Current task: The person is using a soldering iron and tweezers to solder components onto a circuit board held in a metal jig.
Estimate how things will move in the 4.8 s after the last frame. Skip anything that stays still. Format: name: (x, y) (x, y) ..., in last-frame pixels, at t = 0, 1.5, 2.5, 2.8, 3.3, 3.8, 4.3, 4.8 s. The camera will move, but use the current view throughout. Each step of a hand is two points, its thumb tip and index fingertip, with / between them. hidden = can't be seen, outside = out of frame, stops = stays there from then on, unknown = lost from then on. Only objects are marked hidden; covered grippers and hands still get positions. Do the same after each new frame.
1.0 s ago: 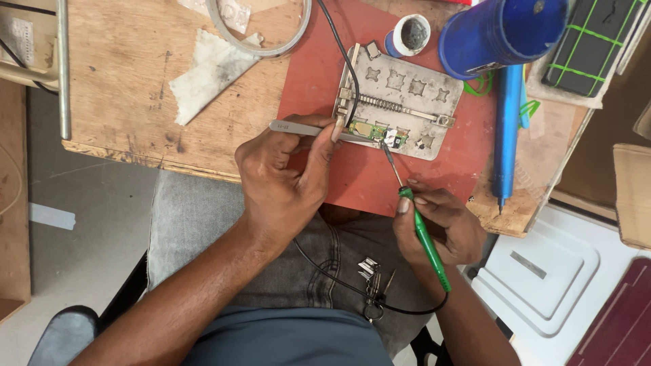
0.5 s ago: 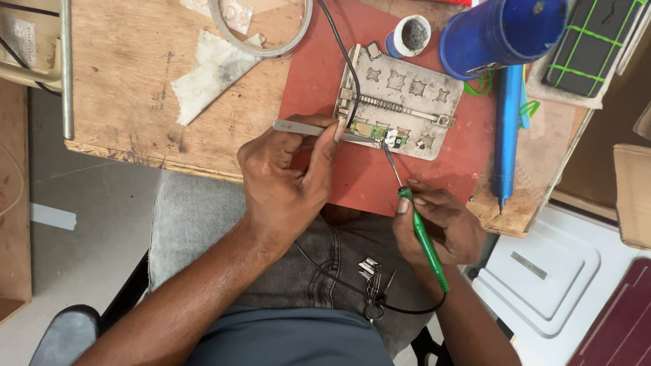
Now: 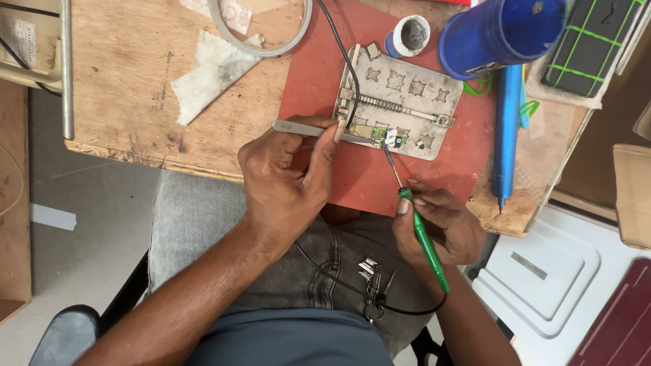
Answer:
green soldering iron: (416, 216) (417, 219) (423, 219) (438, 218) (466, 204) (435, 183) (427, 172) (458, 197)
metal tweezers: (325, 133) (329, 137) (329, 138) (327, 153) (315, 154) (293, 142) (298, 148) (324, 119)
small green circuit board: (379, 134) (379, 134) (379, 134) (375, 145) (381, 153) (380, 164) (367, 133) (375, 128)
left hand: (332, 129)/(331, 126) (336, 131)/(331, 131) (336, 134)/(332, 132) (331, 146)/(333, 144) (327, 146)/(323, 152) (286, 135)/(298, 132) (295, 143)/(304, 141) (328, 119)/(337, 114)
right hand: (404, 194)/(422, 205) (407, 194)/(422, 206) (416, 197)/(431, 207) (432, 200)/(451, 210) (443, 210)/(460, 183) (386, 168)/(409, 170) (401, 158)/(400, 159) (442, 214)/(441, 173)

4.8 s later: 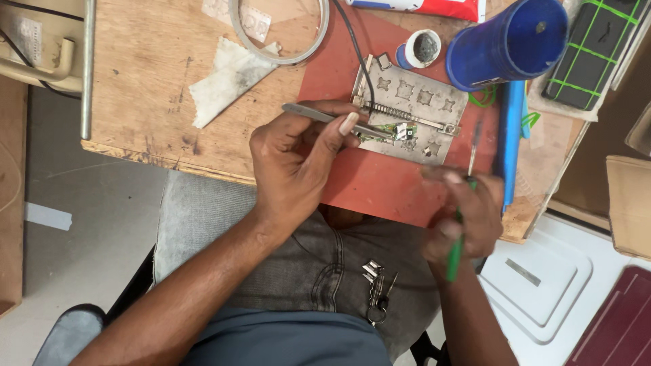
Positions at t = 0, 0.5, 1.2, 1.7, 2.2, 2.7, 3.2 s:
green soldering iron: (465, 200) (445, 204) (439, 212) stops
metal tweezers: (339, 122) (340, 125) (340, 134) (346, 143) stops
left hand: (343, 123)/(351, 118) (344, 124)/(351, 121) (347, 134)/(352, 132) (352, 141)/(358, 134) (350, 140)/(354, 135) stops
right hand: (450, 216)/(448, 177) (435, 197)/(456, 199) (434, 196)/(447, 208) (432, 194)/(446, 206) stops

